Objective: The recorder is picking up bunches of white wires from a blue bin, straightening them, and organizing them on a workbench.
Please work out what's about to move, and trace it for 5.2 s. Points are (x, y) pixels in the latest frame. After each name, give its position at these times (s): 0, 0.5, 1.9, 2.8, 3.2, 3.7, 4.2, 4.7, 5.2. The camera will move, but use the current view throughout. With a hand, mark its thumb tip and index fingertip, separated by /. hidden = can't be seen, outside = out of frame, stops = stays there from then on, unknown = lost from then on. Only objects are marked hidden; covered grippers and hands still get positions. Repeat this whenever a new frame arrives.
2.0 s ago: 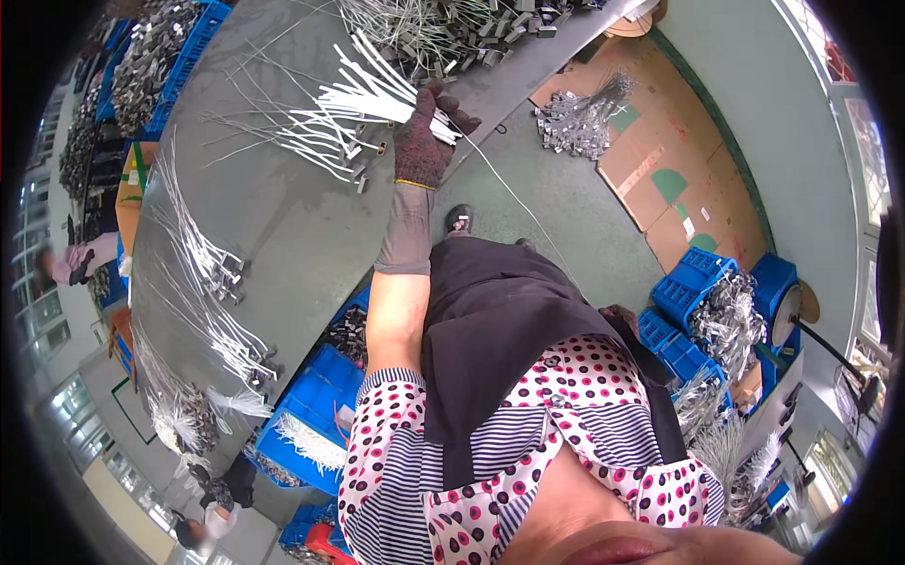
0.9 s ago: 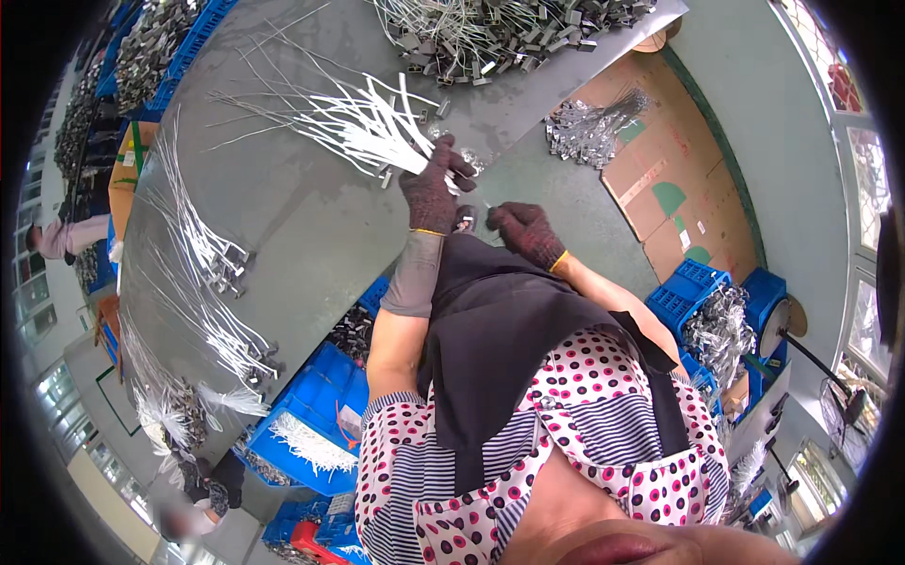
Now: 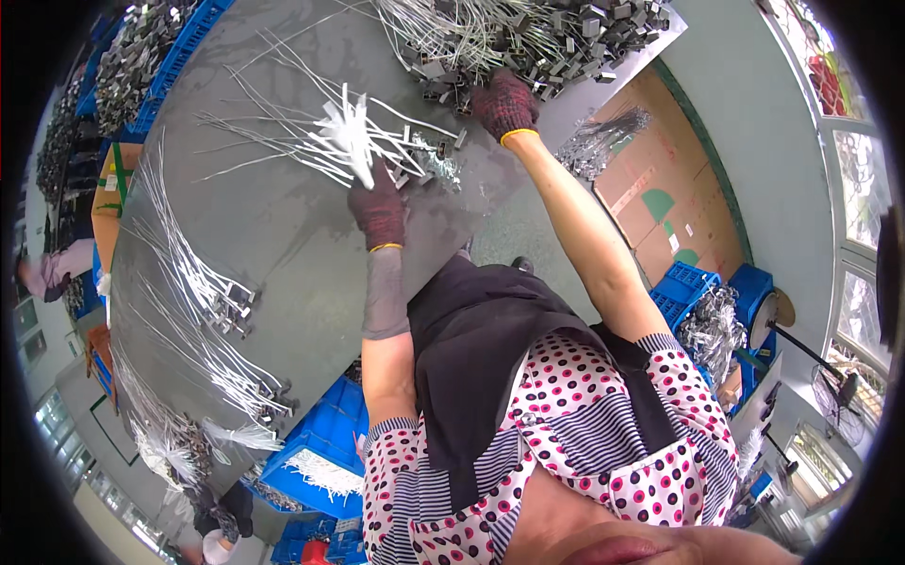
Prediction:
bunch of white sleeves: (353, 141) (392, 155) (419, 165) (363, 205) (365, 197) (371, 196) (398, 184) (414, 150) (374, 130)
wire with metal end: hidden hidden (549, 241) (511, 239) (504, 228) (516, 242) (445, 167) (428, 161) hidden
left hand: (382, 161)/(386, 168) (434, 168)/(446, 168) (465, 156)/(470, 145) (411, 178)/(421, 167) (413, 177)/(422, 170) (416, 180)/(423, 171) (444, 168)/(452, 164) (449, 164)/(450, 159) (426, 145)/(427, 150)
right hand: (474, 87)/(493, 86) (465, 89)/(481, 83) (614, 310)/(614, 317) (603, 297)/(603, 300) (591, 276)/(592, 277) (600, 291)/(602, 293) (504, 214)/(504, 209) (486, 161)/(477, 167) (437, 93)/(451, 100)

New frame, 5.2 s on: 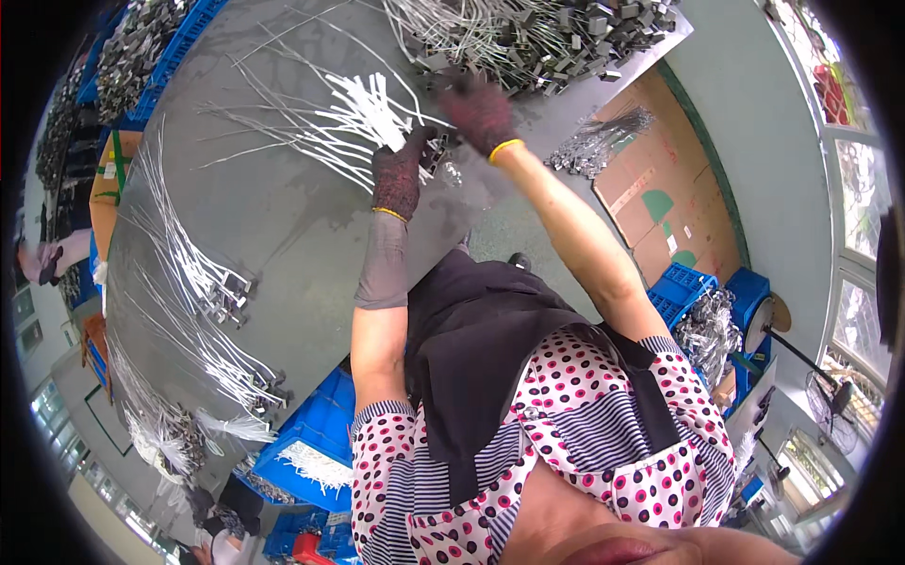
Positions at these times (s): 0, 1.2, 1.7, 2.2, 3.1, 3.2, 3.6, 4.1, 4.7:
bunch of white sleeves: (376, 119) (466, 129) (396, 135) (346, 177) (322, 203) (323, 198) (410, 182) (338, 171) (379, 147)
wire with metal end: hidden (524, 184) (528, 218) (513, 218) (479, 218) (478, 216) (443, 176) (401, 184) (395, 150)
left hand: (429, 136)/(428, 141) (505, 144)/(518, 140) (432, 119)/(443, 112) (406, 149)/(397, 139) (352, 172)/(359, 171) (362, 170)/(369, 169) (450, 180)/(456, 178) (397, 172)/(405, 173) (392, 173)/(384, 184)
right hand: (441, 84)/(455, 91) (574, 282)/(572, 285) (603, 329)/(606, 330) (602, 294)/(607, 297) (598, 299)/(606, 299) (591, 295)/(599, 294) (509, 219)/(513, 223) (470, 206)/(466, 214) (431, 151)/(437, 127)

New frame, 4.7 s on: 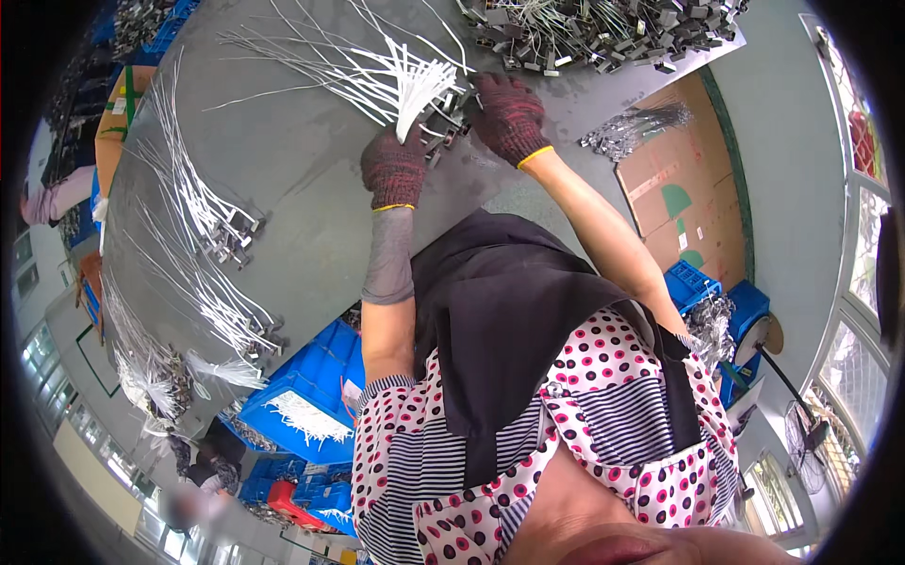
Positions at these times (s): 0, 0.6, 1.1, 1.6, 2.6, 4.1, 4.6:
bunch of white sleeves: (416, 93) (413, 52) (407, 62) (346, 147) (509, 92) (420, 104) (449, 63)
wire with metal end: (433, 99) (456, 97) (456, 105) hidden hidden hidden hidden
wire with metal end: hidden hidden hidden hidden (562, 135) (512, 164) (472, 69)
left hand: (427, 122)/(416, 132) (456, 79)/(460, 91) (445, 85)/(459, 99) (391, 145)/(407, 137) (549, 119)/(550, 120) (474, 100)/(479, 106) (490, 107)/(494, 93)
right hand: (470, 105)/(479, 82) (469, 128)/(472, 115) (474, 130)/(468, 137) (501, 72)/(505, 54) (580, 199)/(576, 196) (552, 221)/(550, 217) (515, 91)/(500, 107)

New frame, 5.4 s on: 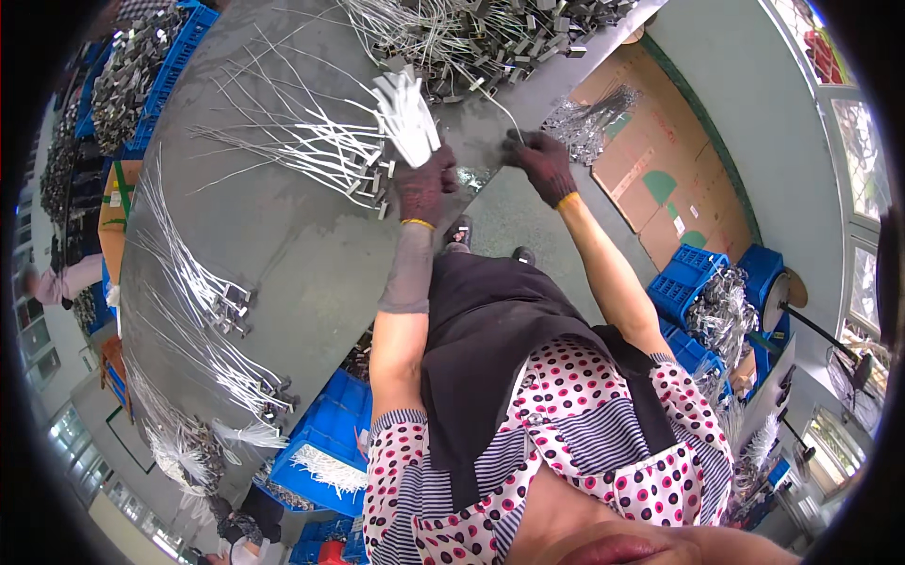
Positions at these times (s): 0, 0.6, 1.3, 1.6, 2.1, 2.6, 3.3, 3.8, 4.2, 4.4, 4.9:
bunch of white sleeves: (410, 121) (464, 139) (370, 154) (364, 158) (423, 136) (400, 126) (464, 121) (368, 137) (425, 135) (448, 135) (376, 128)
wire with metal end: (495, 103) (547, 233) (533, 215) (511, 218) (374, 108) hidden hidden hidden hidden hidden hidden
wire with metal end: hidden hidden hidden hidden hidden hidden (537, 197) (530, 201) (479, 163) (407, 118) hidden
left hand: (450, 147)/(446, 147) (503, 157)/(506, 153) (412, 141)/(420, 133) (414, 147)/(418, 146) (469, 147)/(467, 146) (402, 159)/(391, 159) (503, 139)/(506, 140) (443, 134)/(425, 110) (470, 150)/(474, 147) (480, 153)/(483, 151) (418, 139)/(420, 139)
right hand: (515, 143)/(509, 138) (607, 324)/(607, 327) (618, 305)/(620, 309) (605, 286)/(608, 290) (474, 140)/(478, 128) (464, 105)/(476, 91) (595, 290)/(589, 291) (613, 315)/(610, 314) (568, 233)/(563, 225) (518, 164)/(512, 159) (454, 86)/(473, 78)

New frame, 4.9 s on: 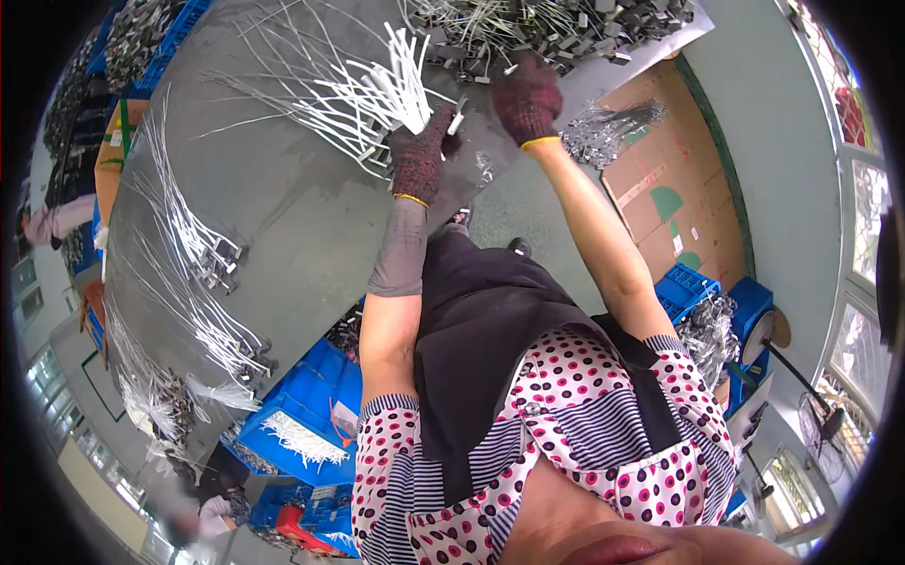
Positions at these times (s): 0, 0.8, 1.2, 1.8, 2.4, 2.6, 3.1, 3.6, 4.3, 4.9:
bunch of white sleeves: (407, 93) (437, 122) (506, 114) (432, 117) (400, 165) (344, 151) (387, 117) (443, 128) (300, 166) (264, 211)
bundle of sleeved wires with metal ends: (348, 113) (348, 113) (348, 113) (348, 113) (348, 113) (348, 113) (348, 113) (348, 113) (353, 128) (288, 223)
wire with metal end: hidden (500, 73) (540, 166) (545, 213) (460, 192) (418, 181) (375, 101) hidden hidden hidden
left hand: (449, 113)/(450, 113) (473, 145)/(470, 146) (534, 148)/(536, 146) (479, 120)/(482, 112) (458, 166)/(461, 158) (400, 152)/(410, 150) (410, 147)/(418, 151) (465, 165)/(471, 169) (343, 162)/(355, 165) (282, 235)/(293, 236)
right hand: (494, 67)/(513, 63) (510, 113)/(518, 108) (580, 234)/(573, 236) (607, 328)/(607, 331) (506, 211)/(499, 205) (480, 217)/(475, 209) (411, 123)/(422, 124) (444, 96)/(448, 91) (391, 102)/(418, 88) (306, 237)/(313, 212)

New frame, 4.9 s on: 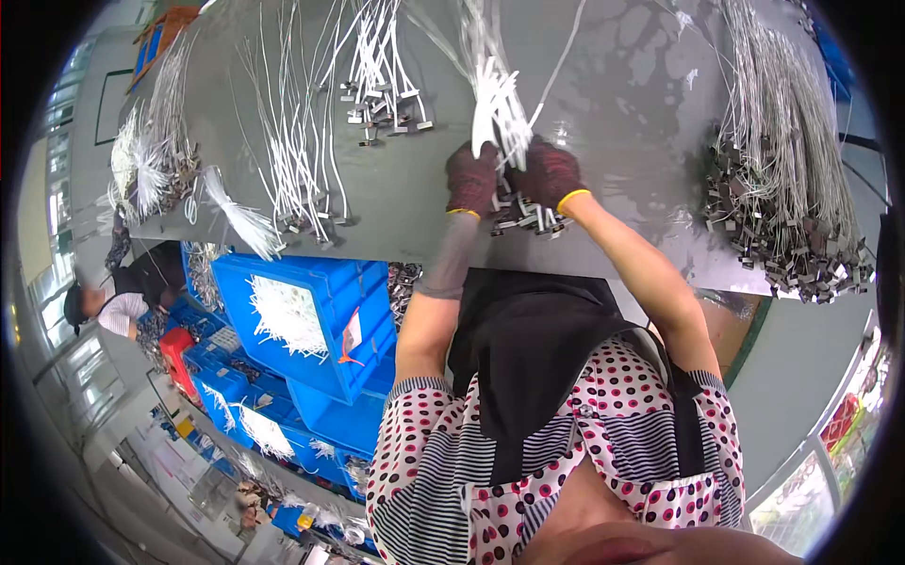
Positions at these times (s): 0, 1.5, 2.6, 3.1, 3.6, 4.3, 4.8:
bunch of white sleeves: (489, 107) (668, 192) (711, 216) (700, 219) (701, 188) (680, 178) (719, 250)
bundle of sleeved wires with metal ends: (509, 144) (466, 181) stops
wire with metal end: hidden (737, 226) (682, 345) (689, 314) (686, 178) (713, 129) (712, 137)
wire with metal end: hidden hidden hidden hidden hidden (734, 219) (682, 296)
left hand: (491, 146)/(490, 153) (670, 234)/(663, 234) (721, 244)/(721, 236) (706, 249)/(703, 244) (703, 228)/(701, 215) (681, 213)/(679, 209) (713, 279)/(712, 277)
right hand: (512, 171)/(529, 154) (706, 252)/(706, 247) (603, 408)/(599, 414) (644, 358)/(639, 361) (736, 212)/(730, 207) (710, 246)/(705, 239) (614, 374)/(609, 375)

